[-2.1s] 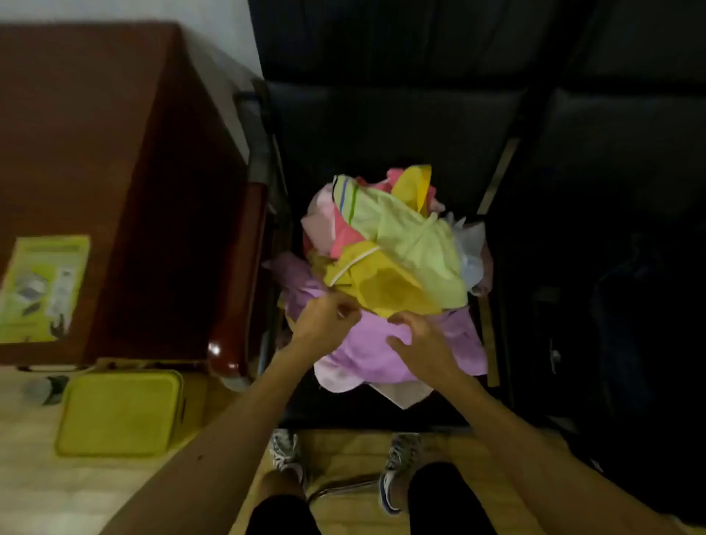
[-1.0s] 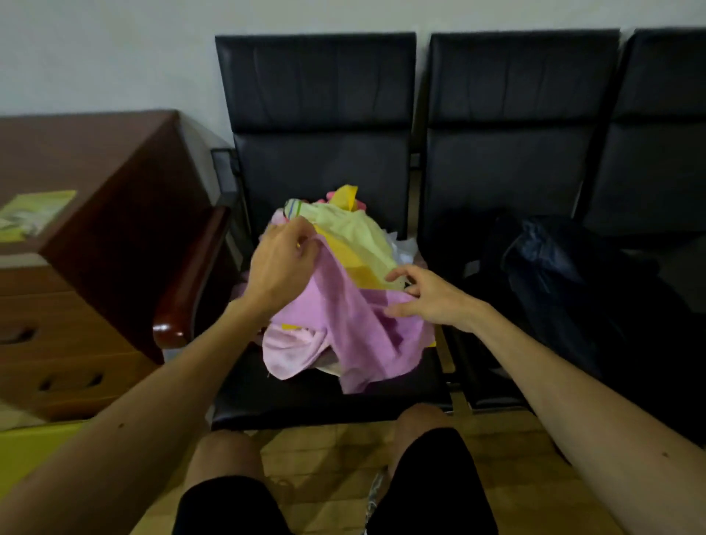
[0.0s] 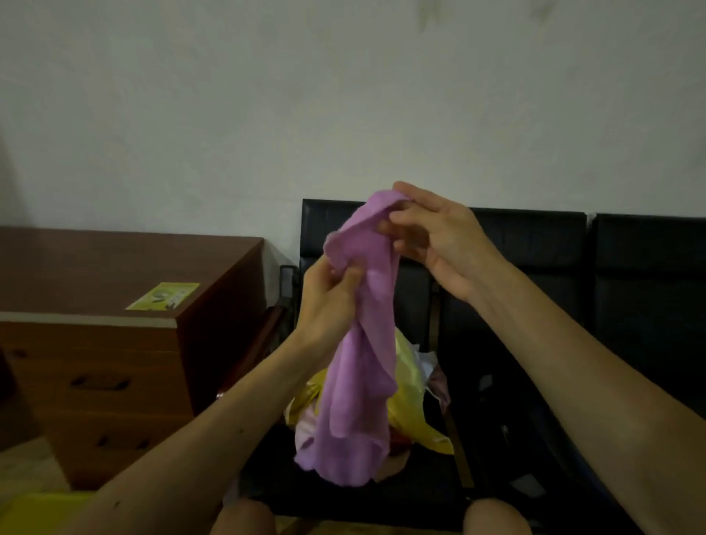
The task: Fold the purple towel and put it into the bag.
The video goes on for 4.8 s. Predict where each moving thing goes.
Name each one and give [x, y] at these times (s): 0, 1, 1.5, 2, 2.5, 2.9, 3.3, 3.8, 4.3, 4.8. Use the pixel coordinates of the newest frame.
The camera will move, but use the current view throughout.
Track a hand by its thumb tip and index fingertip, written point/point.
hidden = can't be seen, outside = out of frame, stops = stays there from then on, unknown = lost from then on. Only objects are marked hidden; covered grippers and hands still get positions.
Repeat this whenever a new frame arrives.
purple towel: [359, 353] [413, 300] [398, 358] [375, 372] [385, 388] [378, 414] [375, 423] [366, 419] [365, 417] [370, 411]
left hand: [355, 262]/[366, 263] [379, 296]/[387, 296] [307, 299]/[314, 301] [293, 284]/[302, 296] [315, 302]/[320, 307] [367, 334]/[362, 346] [374, 340]/[376, 351] [389, 346]/[381, 350] [378, 337]/[367, 351] [356, 335]/[368, 341]
right hand: [391, 216]/[390, 186] [440, 164]/[439, 195] [474, 244]/[472, 266] [478, 297]/[473, 312] [463, 314]/[455, 321] [396, 331]/[397, 349] [382, 341]/[387, 363] [382, 356]/[369, 357] [383, 367]/[374, 347] [405, 381]/[412, 386]

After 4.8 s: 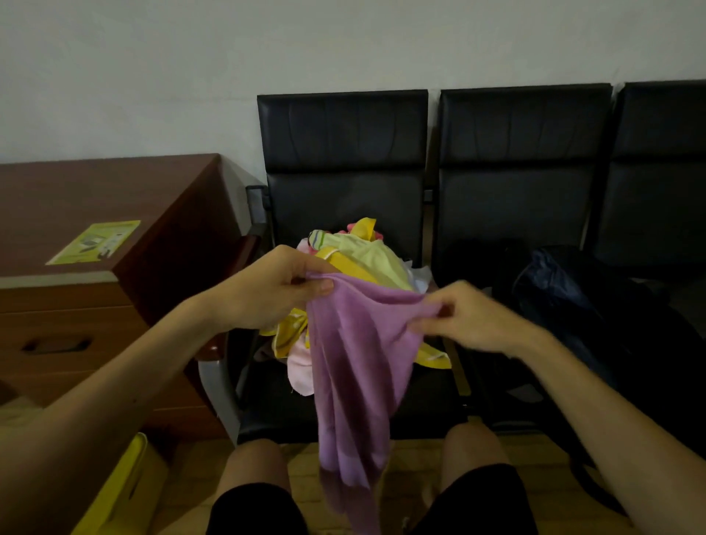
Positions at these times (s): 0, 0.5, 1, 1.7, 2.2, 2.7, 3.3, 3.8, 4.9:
purple towel: [360, 370] [366, 352] [370, 342] [356, 361] [375, 362] [384, 361] [363, 389] [376, 365] [369, 353]
left hand: [333, 279]/[350, 284] [296, 283]/[315, 282] [309, 244]/[326, 253] [309, 245]/[324, 248] [322, 284]/[334, 291] [345, 330]/[378, 388] [357, 313]/[382, 332] [344, 311]/[342, 312] [316, 290]/[324, 260]
right hand: [400, 327]/[409, 329] [406, 310]/[403, 290] [426, 254]/[413, 255] [369, 395]/[367, 377] [415, 321]/[378, 304] [410, 273]/[396, 272] [416, 344]/[376, 359] [416, 295]/[423, 324] [408, 284]/[403, 237]

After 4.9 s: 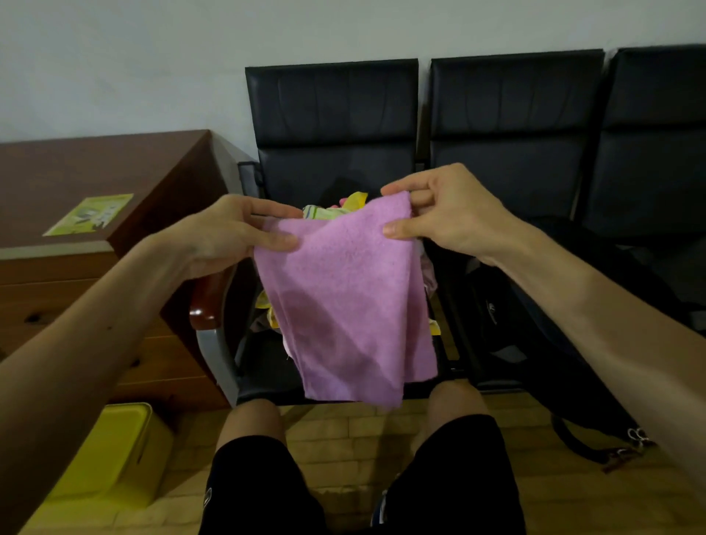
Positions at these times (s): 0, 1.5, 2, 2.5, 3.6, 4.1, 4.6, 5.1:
purple towel: [351, 303] [326, 323] [362, 320] [377, 309] [370, 259] [379, 274] [450, 305] [487, 348]
left hand: [298, 243]/[308, 219] [317, 196]/[325, 196] [286, 222]/[291, 223] [290, 280]/[368, 298] [329, 211]/[330, 217] [339, 221]/[337, 219] [424, 222]/[414, 216] [490, 335]/[475, 305]
right hand: [385, 236]/[381, 194] [357, 358]/[351, 344] [403, 295]/[375, 283] [415, 241]/[389, 244] [411, 228]/[419, 212] [430, 232]/[449, 235] [520, 276]/[491, 274] [540, 355]/[543, 347]

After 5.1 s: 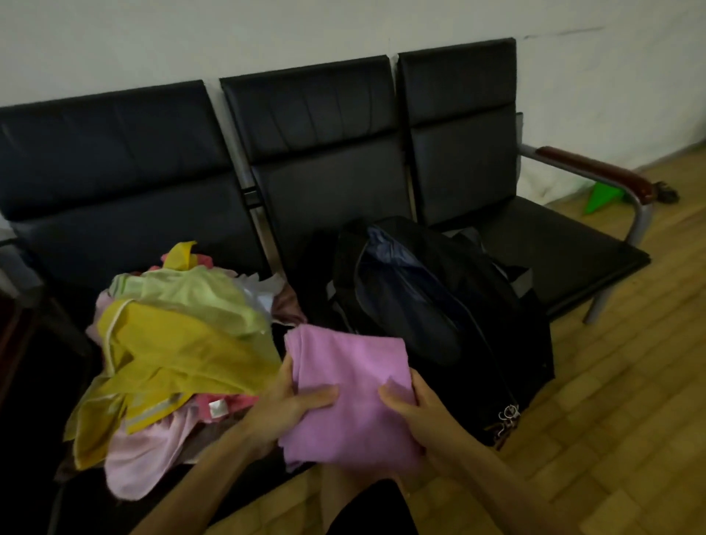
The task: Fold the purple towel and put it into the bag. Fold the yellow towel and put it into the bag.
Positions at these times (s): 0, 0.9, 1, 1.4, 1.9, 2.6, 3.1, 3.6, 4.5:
purple towel: [351, 395] [411, 305] [401, 293] [389, 311] [393, 299] [398, 296] stops
yellow towel with white trim: [176, 359] [176, 359] [176, 359] [176, 359] [176, 359] [166, 357] [169, 350] [133, 338] [20, 312]
left hand: [339, 394]/[319, 358] [406, 298]/[393, 271] [403, 289]/[385, 264] [377, 318]/[366, 287] [377, 288]/[380, 278] [263, 383]/[261, 384] [276, 375]/[278, 372] [196, 285]/[201, 295] outside
right hand: [394, 395]/[396, 381] [420, 284]/[424, 277] [414, 273]/[413, 264] [404, 286]/[404, 281] [390, 290]/[393, 286] [296, 386]/[300, 376] [294, 368]/[303, 368] [247, 313]/[247, 317] unknown

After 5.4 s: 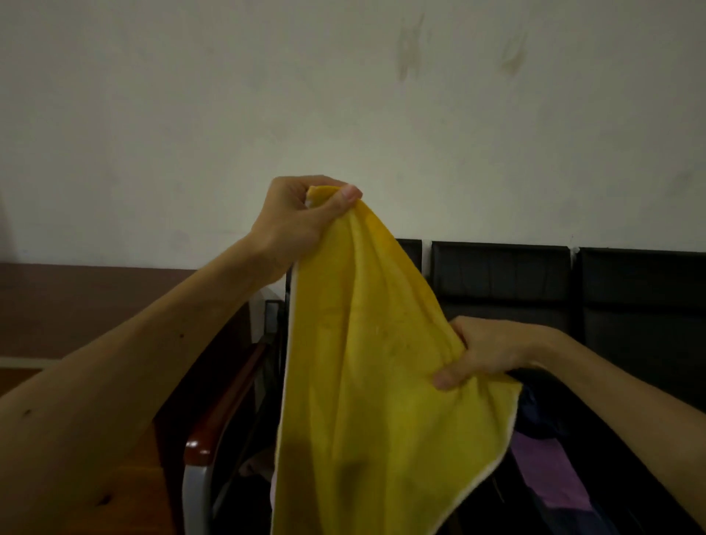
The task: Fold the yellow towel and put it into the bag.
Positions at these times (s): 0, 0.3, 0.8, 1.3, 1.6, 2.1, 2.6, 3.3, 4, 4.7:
yellow towel with white trim: [375, 386] [392, 383] [396, 439] [371, 497] [368, 511] [368, 526] outside [367, 531] [371, 499] [387, 498]
left hand: [351, 189]/[357, 196] [316, 243]/[314, 244] [304, 330]/[301, 332] [292, 391]/[296, 405] [289, 410]/[291, 416] [335, 423]/[339, 435] [380, 447]/[386, 448] [371, 443]/[371, 457] [341, 422]/[330, 440] [347, 398]/[353, 417]
right hand: [430, 388]/[415, 363] [486, 287]/[485, 285] [470, 347]/[482, 342] [455, 432]/[466, 437] [456, 434]/[460, 440] [412, 443]/[411, 448] [390, 446]/[383, 445] [398, 452]/[392, 452] [415, 433]/[410, 429] [436, 411]/[418, 412]

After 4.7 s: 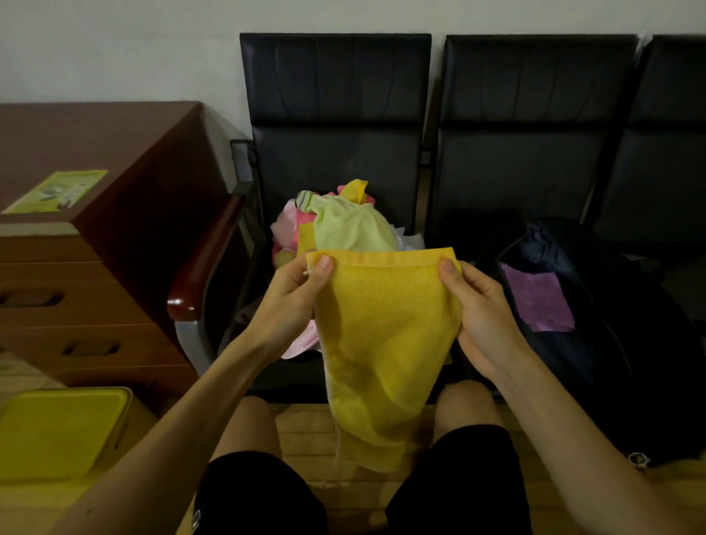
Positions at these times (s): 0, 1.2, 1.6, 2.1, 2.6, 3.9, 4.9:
yellow towel with white trim: [381, 347] [385, 332] [388, 333] [374, 347] [351, 363] [351, 334] [358, 332]
left hand: [328, 254]/[338, 273] [277, 267]/[332, 279] [357, 342]/[389, 350] [346, 317]/[367, 321] [311, 278]/[326, 272] [309, 288]/[318, 261] [324, 265]/[324, 266]
right hand: [444, 262]/[420, 264] [406, 274]/[385, 263] [425, 243]/[413, 232] [429, 279]/[407, 275] [400, 323]/[392, 292] [403, 294]/[400, 258] [428, 267]/[433, 285]

